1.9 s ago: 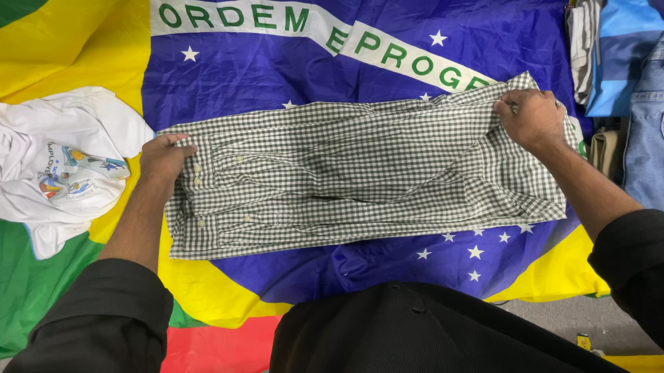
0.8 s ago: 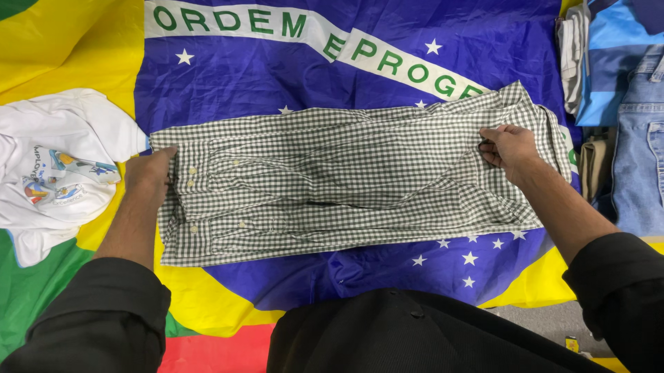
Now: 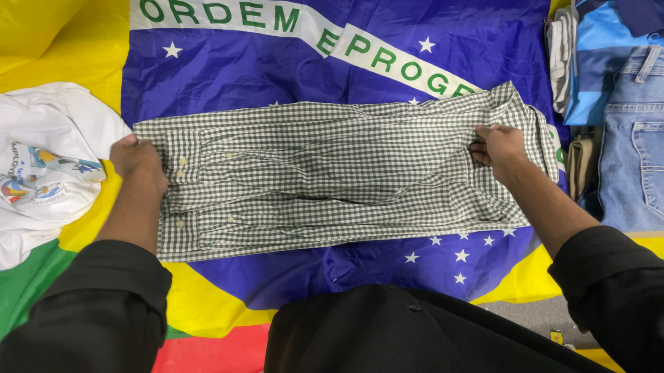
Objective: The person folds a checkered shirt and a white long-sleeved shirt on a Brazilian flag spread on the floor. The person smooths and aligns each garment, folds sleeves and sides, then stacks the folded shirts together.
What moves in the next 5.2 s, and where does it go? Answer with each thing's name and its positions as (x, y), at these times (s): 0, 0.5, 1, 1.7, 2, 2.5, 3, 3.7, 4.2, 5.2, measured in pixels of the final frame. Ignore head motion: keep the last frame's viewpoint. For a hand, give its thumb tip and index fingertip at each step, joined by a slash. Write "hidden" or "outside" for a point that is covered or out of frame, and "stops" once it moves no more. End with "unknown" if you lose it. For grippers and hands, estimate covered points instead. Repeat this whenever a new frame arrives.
checkered button-up shirt: (349, 174) (347, 172) (352, 173) (357, 168) (361, 171) (363, 169) (363, 169) (374, 158) (390, 162) (411, 165)
left hand: (145, 142)/(133, 137) (272, 150)/(246, 124) (235, 119)/(225, 90) (291, 147)/(272, 119) (293, 152)/(273, 125) (304, 196)/(277, 167) (247, 204)/(208, 184) (235, 193)/(228, 174) (276, 193)/(258, 174) (259, 176)/(248, 165)
right hand: (480, 127)/(476, 133) (426, 133)/(450, 108) (477, 96)/(479, 78) (440, 135)/(450, 112) (457, 123)/(492, 101) (394, 198)/(410, 155) (379, 211)/(387, 170) (218, 164)/(237, 157) (295, 161)/(296, 162) (300, 146)/(315, 146)

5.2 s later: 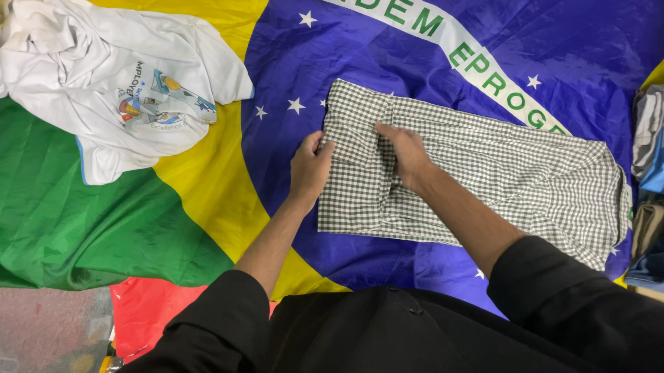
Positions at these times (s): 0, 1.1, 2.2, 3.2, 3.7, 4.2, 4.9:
checkered button-up shirt: (467, 178) (466, 176) (469, 169) (457, 171) (455, 167) (460, 168) (499, 184)
left hand: (329, 144)/(317, 132) (341, 149)/(317, 136) (352, 126)/(334, 123) (337, 210)/(348, 187) (351, 226)/(354, 186) (344, 193)/(339, 164) (449, 199)/(443, 170)
right hand: (378, 125)/(382, 135) (368, 130)/(369, 139) (397, 133)/(383, 138) (387, 95)/(392, 100) (406, 92)/(415, 71) (354, 173)/(364, 136) (454, 156)/(468, 144)

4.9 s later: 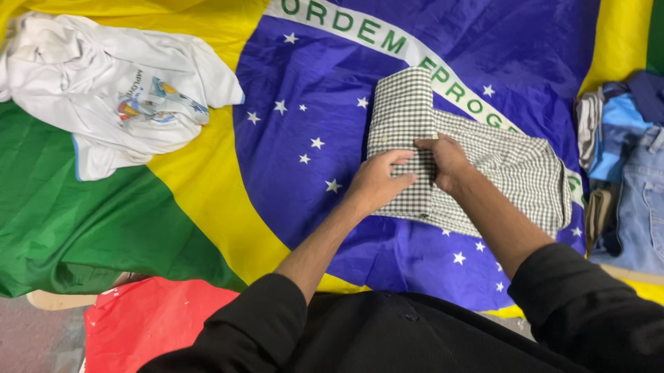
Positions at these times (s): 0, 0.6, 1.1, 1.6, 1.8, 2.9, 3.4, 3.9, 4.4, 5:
checkered button-up shirt: (462, 171) (466, 175) (486, 190) (489, 196) (491, 191) (497, 193) (499, 189) (500, 191) (548, 193) (595, 187)
left hand: (414, 177)/(410, 154) (399, 198)/(382, 165) (408, 218)/(399, 179) (410, 245)/(420, 198) (441, 253)/(444, 202) (417, 246)/(421, 195) (467, 192)/(457, 155) (461, 182)/(426, 152) (600, 185)/(599, 158) (618, 259)/(641, 249)
right hand: (419, 144)/(432, 135) (467, 175)/(469, 173) (503, 178)/(511, 172) (519, 209)/(516, 204) (540, 204)/(543, 193) (555, 215)/(576, 205) (522, 194)/(550, 173) (520, 194)/(546, 174) (574, 199)/(570, 202) (587, 184)/(550, 164)

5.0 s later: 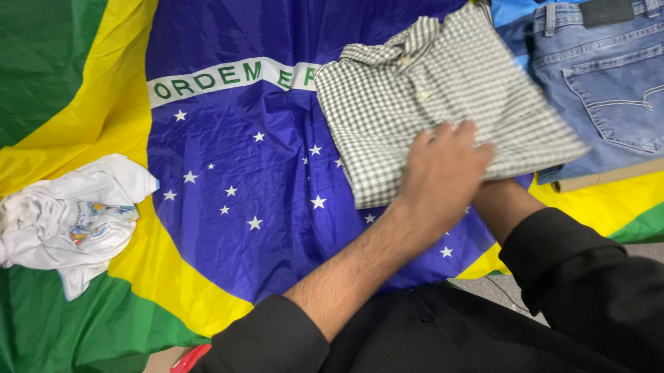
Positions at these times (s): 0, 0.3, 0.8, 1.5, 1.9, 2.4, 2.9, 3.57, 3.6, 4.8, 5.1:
checkered button-up shirt: (441, 112) (385, 153) (388, 163) (383, 163) (376, 172) (375, 177) (373, 173) (369, 169) (369, 169) (360, 183) (360, 183)
left hand: (466, 169)/(478, 152) (388, 219)/(406, 195) (342, 185)/(312, 166) (324, 155)/(319, 148) (337, 227)/(316, 209) (338, 238)/(309, 213) (360, 186)/(355, 162) (361, 133)/(358, 123) (361, 131)/(358, 123) (368, 206)/(350, 178) (376, 224)/(355, 179)
right hand: (445, 109)/(409, 108) (453, 153)/(420, 159) (441, 154)/(447, 160) (428, 151)/(430, 147) (430, 184)/(444, 179) (441, 197)/(453, 176) (377, 190)/(373, 150) (378, 192)/(365, 153) (378, 192)/(365, 152) (371, 206)/(357, 153) (371, 216)/(362, 176)

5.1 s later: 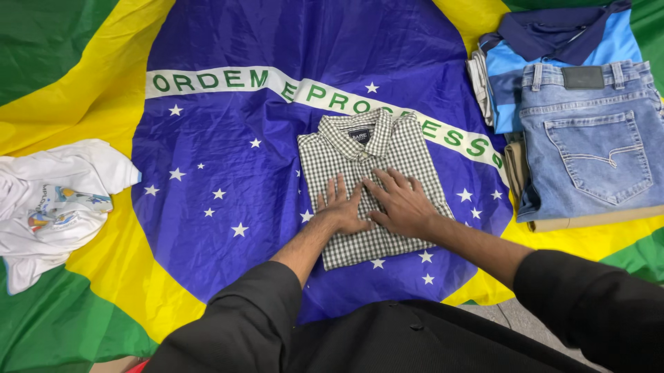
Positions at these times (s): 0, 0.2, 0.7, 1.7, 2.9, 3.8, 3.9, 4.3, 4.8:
left hand: (375, 227)/(358, 183) (379, 233)/(360, 181) (365, 194)/(351, 169) (354, 205)/(342, 181) (356, 207)/(344, 183) (356, 204)/(345, 181) (356, 204)/(345, 181) (357, 196)/(345, 173) (355, 184)/(344, 158)
right hand: (372, 218)/(367, 180) (370, 217)/(372, 183) (367, 200)/(371, 170) (363, 206)/(365, 177) (366, 207)/(366, 181) unknown

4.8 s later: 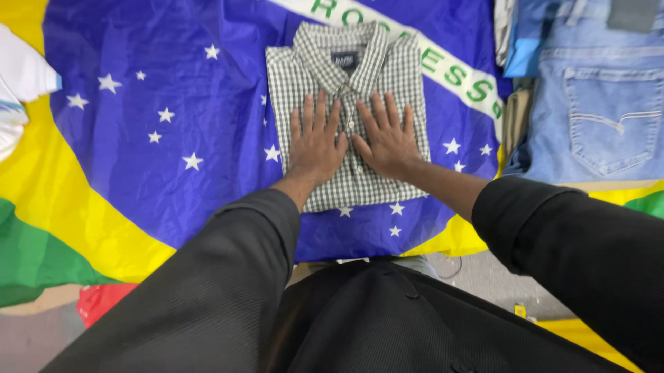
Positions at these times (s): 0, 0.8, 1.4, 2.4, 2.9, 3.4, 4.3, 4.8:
checkered button-up shirt: (349, 122) (349, 122) (370, 130) (382, 134) (527, 80) outside outside outside
left hand: (344, 136)/(335, 101) (362, 184)/(354, 148) (312, 144)/(286, 132) (332, 112)/(313, 93) (475, 37)/outside (659, 45)/outside (537, 155)/(524, 163) (372, 180)/(363, 207)
right hand: (354, 140)/(361, 103) (363, 189)/(367, 149) (426, 135)/(440, 126) (437, 117)/(452, 103) (612, 66)/(614, 17) outside (656, 97)/(648, 91) (435, 165)/(435, 179)

